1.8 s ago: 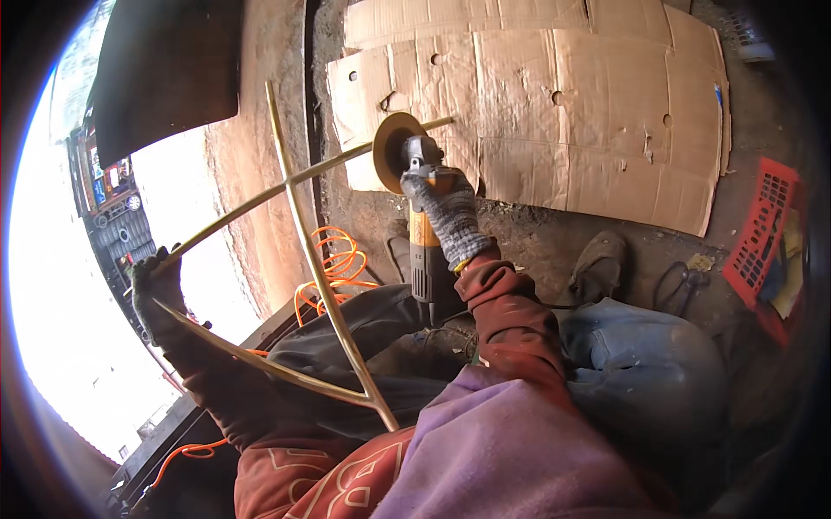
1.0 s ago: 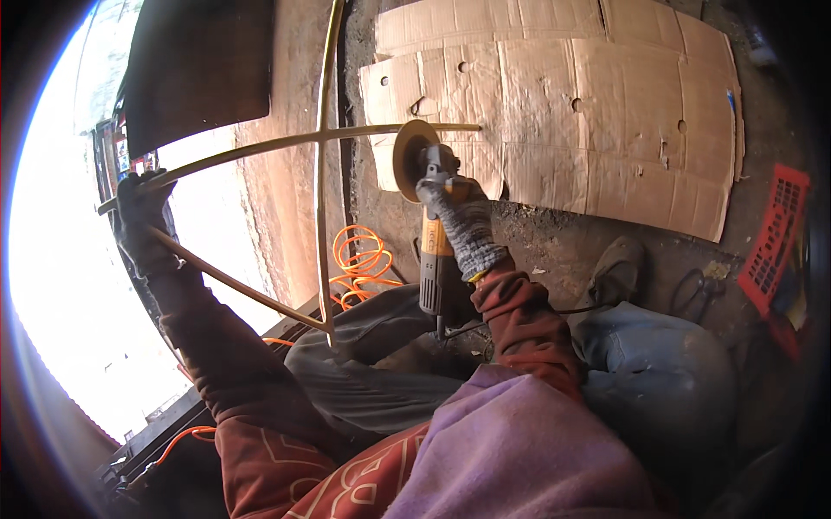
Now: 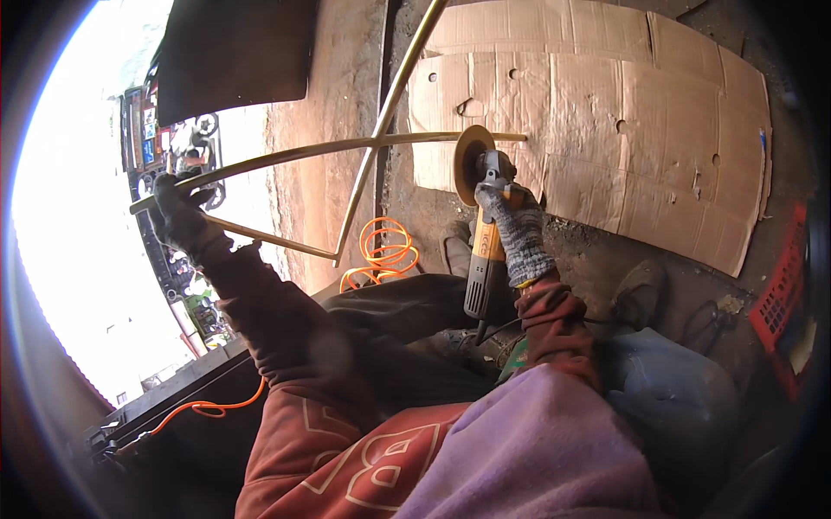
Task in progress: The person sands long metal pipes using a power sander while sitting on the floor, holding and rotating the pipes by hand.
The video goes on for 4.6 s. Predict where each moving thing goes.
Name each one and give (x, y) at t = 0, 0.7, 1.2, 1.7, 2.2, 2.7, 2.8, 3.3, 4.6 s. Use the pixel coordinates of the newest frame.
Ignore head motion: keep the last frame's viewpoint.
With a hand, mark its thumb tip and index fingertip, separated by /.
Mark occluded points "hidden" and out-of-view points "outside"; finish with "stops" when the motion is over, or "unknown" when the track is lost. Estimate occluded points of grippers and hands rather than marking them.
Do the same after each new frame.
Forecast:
brass-colored welded pipe frame: (375, 141) (373, 144) (365, 150) (366, 151) (369, 152) (364, 157) (369, 154) (365, 157) (377, 155)
yellow power sander: (490, 226) (434, 240) (429, 241) (448, 228) (459, 227) (452, 231) (449, 235) (457, 232) (466, 234)
left hand: (163, 181)/(169, 179) (165, 187)/(178, 177) (169, 190)/(177, 189) (170, 194)/(179, 190) (172, 197)/(186, 184) (175, 203)/(188, 192) (176, 203)/(190, 192) (176, 205)/(188, 195) (183, 200)/(192, 191)
right hand: (475, 194)/(483, 189) (418, 215)/(437, 192) (413, 213)/(438, 194) (437, 196)/(458, 183) (445, 192)/(463, 181) (440, 196)/(462, 185) (435, 201)/(459, 186) (443, 195)/(459, 186) (442, 208)/(474, 190)

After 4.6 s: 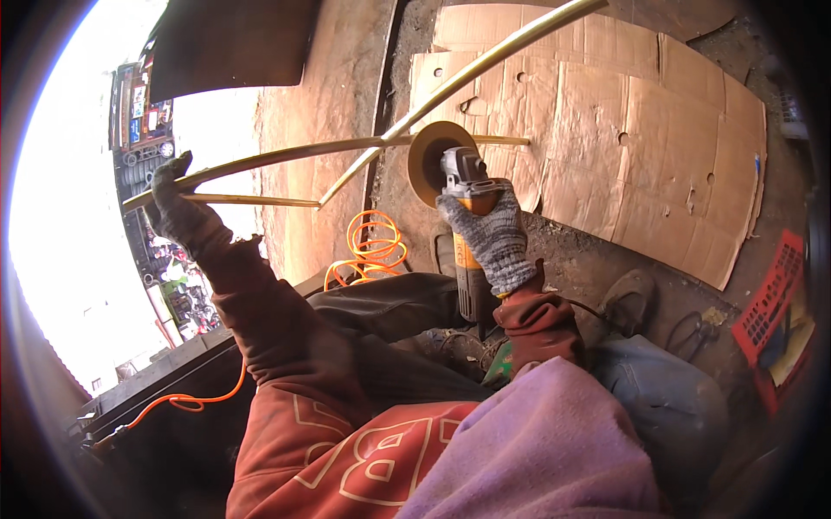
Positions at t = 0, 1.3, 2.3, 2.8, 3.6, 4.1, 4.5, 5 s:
brass-colored welded pipe frame: (383, 141) (372, 146) (359, 145) (359, 145) (366, 148) (375, 144) (373, 144) (367, 147)
yellow power sander: (467, 231) (505, 228) (503, 214) (509, 212) (502, 228) (496, 235) (468, 236) (465, 241)
left hand: (171, 170)/(181, 161) (170, 170)/(179, 158) (184, 169)/(193, 176) (183, 169)/(192, 174) (179, 167)/(181, 151) (185, 163)/(189, 154) (180, 164)/(187, 156) (178, 169)/(185, 171)
right hand: (446, 203)/(478, 187) (495, 186)/(501, 179) (501, 172)/(509, 173) (505, 172)/(512, 171) (498, 188)/(505, 186) (468, 195)/(484, 187) (479, 191)/(495, 186) (453, 205)/(478, 193)

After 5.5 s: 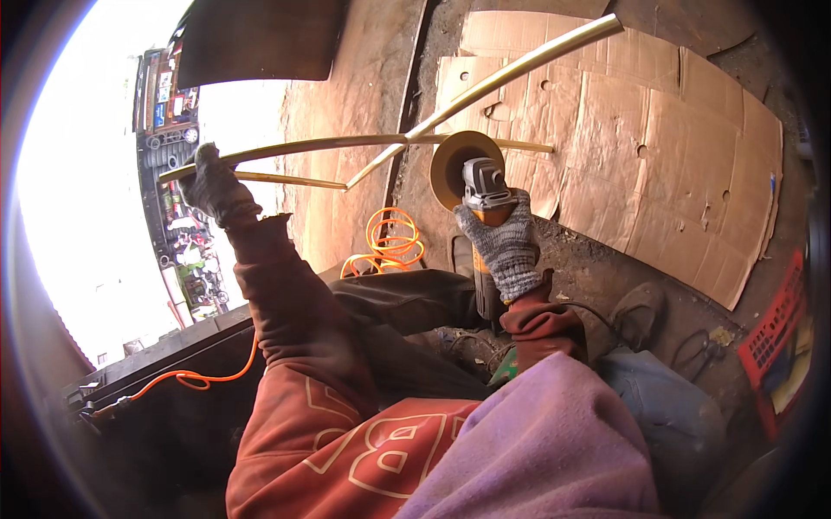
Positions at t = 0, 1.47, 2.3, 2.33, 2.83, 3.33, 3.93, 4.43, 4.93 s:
brass-colored welded pipe frame: (405, 139) (408, 143) (399, 143) (399, 143) (399, 148) (392, 148) (391, 152) (396, 156) (400, 147)
yellow power sander: (484, 237) (488, 237) (505, 239) (495, 241) (492, 242) (485, 240) (484, 239) (483, 246) (474, 262)
left hand: (211, 147)/(205, 153) (205, 141)/(208, 127) (206, 152)/(208, 153) (206, 153)/(208, 155) (215, 155)/(214, 145) (194, 162)/(195, 148) (186, 163)/(196, 159) (193, 169)/(195, 168) (186, 162)/(191, 154)
right hand: (459, 211)/(495, 193) (467, 213)/(500, 199) (487, 207)/(514, 199) (478, 210)/(506, 199) (479, 204)/(511, 193) (467, 210)/(500, 197) (472, 210)/(501, 199) (473, 217)/(499, 209) (449, 242)/(480, 229)

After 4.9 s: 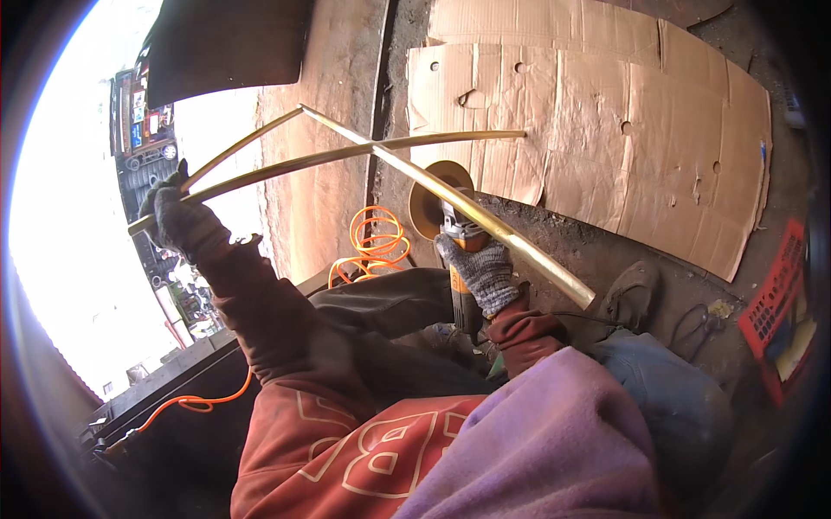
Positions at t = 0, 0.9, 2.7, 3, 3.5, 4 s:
yellow power sander: (461, 257) (477, 235) (497, 229) (465, 230) (466, 230) (473, 226)
left hand: (160, 189)/(163, 180) (152, 192)/(155, 179) (156, 178)/(156, 158) (168, 168)/(176, 158) (177, 172)/(178, 160) (164, 175)/(168, 159)
right hand: (433, 239)/(464, 222) (458, 204)/(489, 190) (482, 196)/(497, 188) (452, 203)/(477, 185) (457, 200)/(477, 186) (465, 196)/(482, 184)

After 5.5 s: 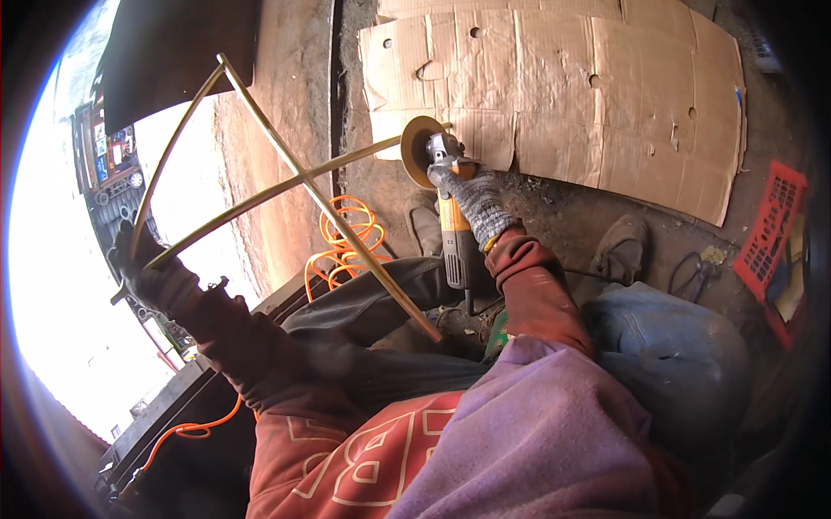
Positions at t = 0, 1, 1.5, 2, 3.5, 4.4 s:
yellow power sander: (451, 208) (444, 222) (447, 220) (418, 237) (419, 229) (464, 209)
left hand: (124, 246)/(123, 231) (103, 244)/(108, 228) (98, 251)/(105, 234) (107, 252)/(115, 235) (134, 220)/(131, 224) (121, 225)/(131, 218)
right hand: (432, 172)/(441, 170) (416, 195)/(427, 186) (419, 192)/(430, 185) (395, 211)/(403, 198) (398, 200)/(406, 190) (444, 179)/(449, 177)

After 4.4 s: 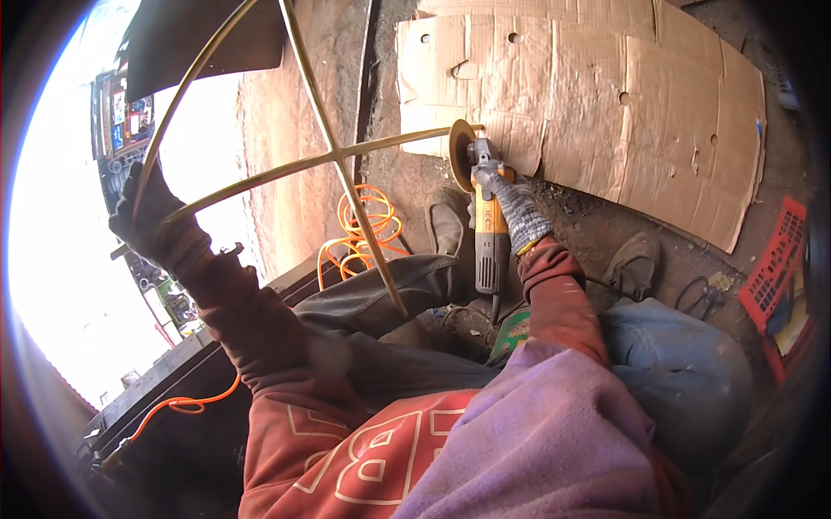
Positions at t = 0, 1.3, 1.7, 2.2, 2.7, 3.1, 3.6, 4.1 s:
brass-colored welded pipe frame: (336, 154) (347, 137) (341, 141) (337, 142) (333, 145) stops
yellow power sander: (488, 209) (431, 226) (424, 232) (409, 233) (479, 212) (440, 223) (438, 215) (426, 222)
left hand: (139, 183)/(150, 177) (117, 151)/(130, 136) (138, 143)/(143, 143) (150, 136)/(147, 146) (150, 149)/(152, 155) (155, 159)/(158, 165) (158, 163)/(163, 168) (151, 159)/(156, 173)
right hand: (472, 176)/(477, 176) (410, 199)/(420, 185) (398, 211)/(414, 190) (389, 212)/(405, 190) (462, 179)/(470, 175) (418, 196)/(428, 184) (422, 183)/(431, 175) (410, 194)/(419, 184)

